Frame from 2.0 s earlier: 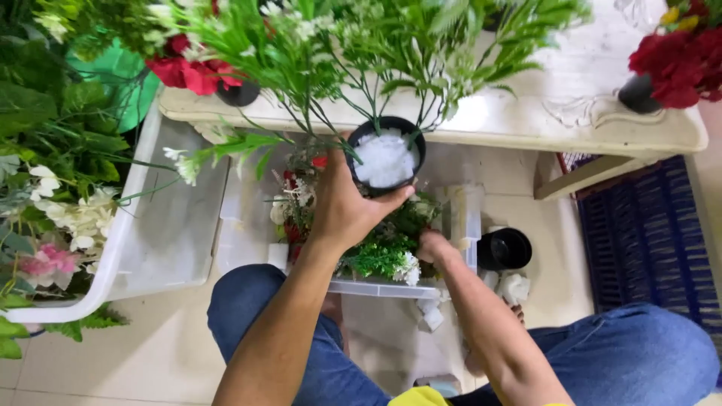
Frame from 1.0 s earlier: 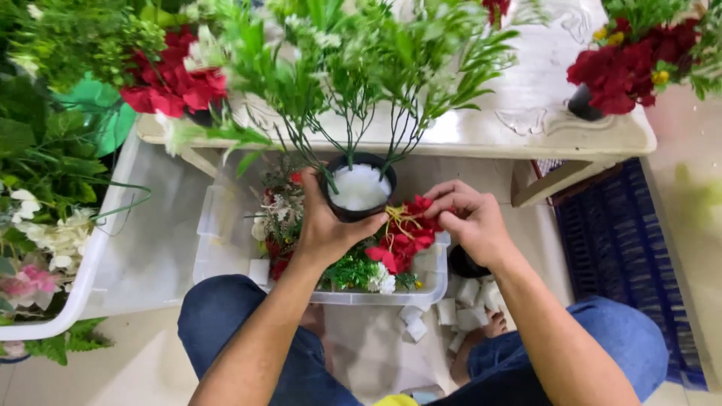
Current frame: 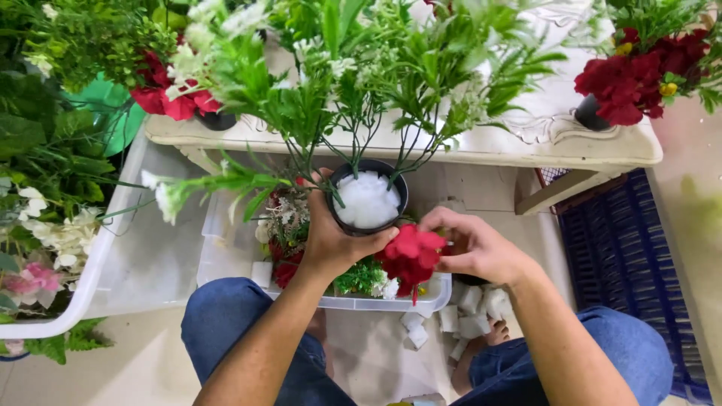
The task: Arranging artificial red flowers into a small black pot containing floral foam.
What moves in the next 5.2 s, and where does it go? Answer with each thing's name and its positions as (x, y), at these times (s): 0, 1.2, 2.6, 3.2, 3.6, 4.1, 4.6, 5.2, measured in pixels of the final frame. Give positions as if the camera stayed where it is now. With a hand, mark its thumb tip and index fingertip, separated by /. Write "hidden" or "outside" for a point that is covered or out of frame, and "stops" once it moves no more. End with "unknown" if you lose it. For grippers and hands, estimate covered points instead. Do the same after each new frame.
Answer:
small black pot with foam and greenery: (367, 197) (392, 216) (398, 225) (381, 218) (381, 216) (382, 212) (383, 211) (385, 206)
red artificial flower head: (412, 255) (415, 166) (417, 175) (394, 164) (395, 160) (400, 157) (397, 160) (390, 158)
left hand: (402, 241)/(351, 182) (411, 254)/(378, 196) (420, 260)/(387, 215) (408, 241)/(373, 199) (408, 236)/(375, 201) (399, 233)/(368, 196) (398, 231)/(366, 179) (405, 233)/(371, 181)
right hand: (430, 263)/(419, 230) (425, 195)/(417, 210) (414, 208)/(411, 215) (397, 208)/(387, 191) (382, 216)/(376, 189) (371, 226)/(367, 187) (387, 212)/(399, 187) (398, 202)/(413, 185)

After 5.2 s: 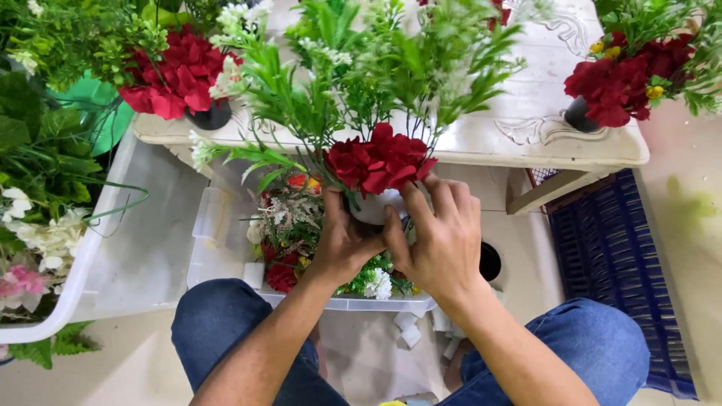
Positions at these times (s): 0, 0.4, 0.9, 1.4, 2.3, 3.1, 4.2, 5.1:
small black pot with foam and greenery: (375, 206) (374, 208) (378, 208) (380, 207) (379, 211) (377, 213) (377, 212) (402, 199)
red artificial flower head: (379, 159) (375, 161) (373, 160) (375, 161) (380, 159) (382, 164) (382, 169) (398, 158)
left hand: (395, 233)/(360, 182) (394, 231)/(361, 179) (391, 231)/(359, 174) (384, 230)/(359, 186) (390, 239)/(358, 189) (386, 226)/(357, 176) (381, 218)/(360, 170) (401, 224)/(347, 159)
right hand: (388, 202)/(402, 185) (381, 208)/(391, 187) (377, 216)/(392, 165) (369, 225)/(394, 173) (371, 214)/(385, 174) (358, 225)/(382, 197) (358, 223)/(383, 208) (380, 215)/(414, 169)

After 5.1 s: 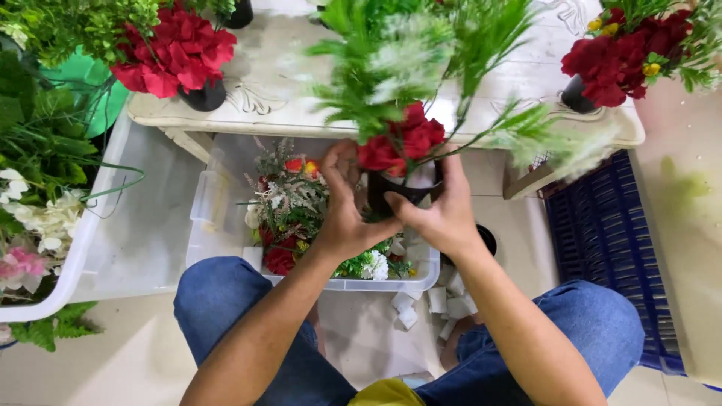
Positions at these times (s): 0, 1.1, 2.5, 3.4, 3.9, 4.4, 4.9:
small black pot with foam and greenery: (404, 183) (384, 182) (371, 186) stops
red artificial flower head: (400, 141) (377, 152) (378, 158) (384, 164) (382, 164) (379, 164) (376, 161)
left hand: (403, 207)/(349, 142) (424, 197)/(408, 164) (402, 186)/(388, 160) (401, 194)/(401, 162) (409, 200)/(397, 163) (410, 195)/(397, 158) (406, 199)/(393, 165)
right hand: (382, 198)/(416, 153) (426, 180)/(430, 155) (397, 179)/(402, 165) (390, 183)/(396, 164) (401, 186)/(398, 180) (391, 200)/(400, 196) (413, 182)/(421, 167)

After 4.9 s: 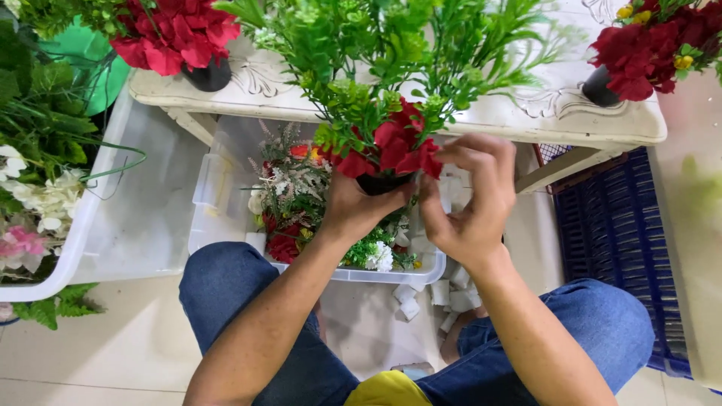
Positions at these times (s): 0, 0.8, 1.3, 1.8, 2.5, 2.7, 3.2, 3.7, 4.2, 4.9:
small black pot with foam and greenery: (382, 178) (382, 184) (384, 184) (385, 189) (377, 182) (383, 182) (386, 186) (381, 183) (389, 192) (384, 182)
red artificial flower head: (386, 147) (394, 146) (397, 141) (396, 149) (396, 151) (396, 145) (397, 149) (398, 143) (395, 148) (404, 140)
left hand: (416, 189)/(405, 152) (413, 187)/(372, 137) (417, 189)/(376, 146) (420, 188)/(372, 151) (414, 181)/(368, 150) (426, 188)/(384, 158) (415, 196)/(399, 166) (419, 196)/(404, 190) (412, 201)/(407, 160) (413, 196)/(360, 131)
right hand: (426, 172)/(437, 156) (392, 175)/(402, 167) (421, 175)/(405, 161) (424, 171)/(414, 144) (412, 180)/(410, 171) (418, 176)/(416, 171) (421, 163)/(428, 152) (417, 177)/(409, 175) (431, 164)/(434, 158) (407, 184)/(437, 150)

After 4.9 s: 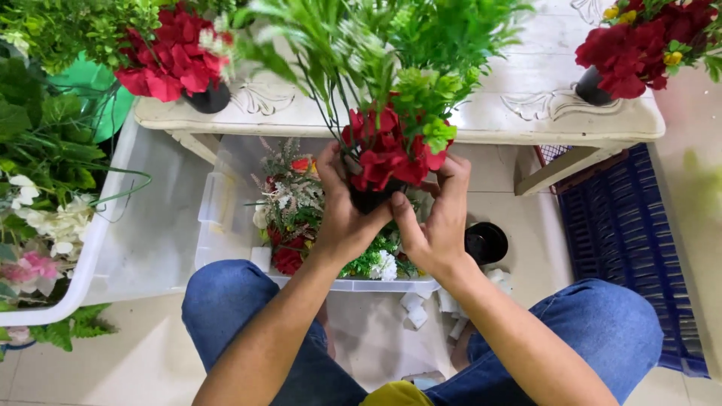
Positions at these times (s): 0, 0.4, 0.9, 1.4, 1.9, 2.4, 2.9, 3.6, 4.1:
small black pot with foam and greenery: (376, 189) (406, 176) (398, 189) (384, 180) (386, 190) (344, 169) (330, 167) (323, 159) (313, 160)
red artificial flower head: (393, 149) (434, 138) (405, 139) (380, 134) (385, 147) (336, 126) (321, 120) (314, 115) (301, 117)
left hand: (405, 202)/(351, 143) (414, 217)/(351, 155) (409, 204)/(392, 155) (411, 201)/(378, 138) (417, 206)/(396, 151) (377, 191)/(348, 144) (358, 185)/(333, 135) (338, 178)/(330, 137) (328, 181)/(320, 140)
right hand: (398, 191)/(424, 157) (385, 199)/(406, 162) (420, 209)/(422, 145) (431, 162)/(451, 131) (432, 152)/(441, 159) (383, 225)/(391, 218) (383, 218)/(404, 193) (326, 241)/(344, 219) (368, 223)/(365, 215)

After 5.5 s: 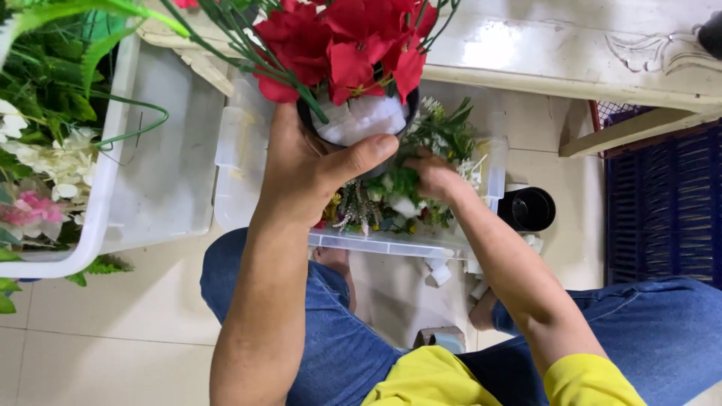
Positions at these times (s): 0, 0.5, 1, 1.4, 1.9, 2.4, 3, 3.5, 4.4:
small black pot with foam and greenery: (358, 118) (368, 124) (347, 118) (357, 114) (360, 101) (380, 97) (463, 134) (470, 145) (498, 163)
red artificial flower head: (344, 45) (354, 52) (333, 46) (342, 34) (348, 23) (371, 6) (471, 53) (473, 76) (497, 93)
red artificial flower head: hidden hidden hidden hidden hidden (419, 166) (534, 146) (569, 122) (598, 144)
green sprig with white flower: (397, 192) (424, 189) (424, 189) (424, 189) (424, 189) (424, 189) (424, 189) (424, 189) hidden
left hand: (380, 150)/(343, 61) (392, 153)/(365, 72) (371, 152)/(356, 83) (379, 147)/(358, 61) (383, 143)/(361, 55) (403, 136)/(380, 38) (509, 167)/(461, 64) (495, 174)/(467, 98) (534, 203)/(523, 122)
right hand: (421, 186)/(402, 168) (363, 211)/(342, 192) (378, 215)/(380, 211) (369, 200)/(370, 194) (373, 178)/(372, 174) (419, 164)/(413, 148) (540, 139)/(528, 131) (536, 158)/(556, 99) (567, 158)/(605, 125)

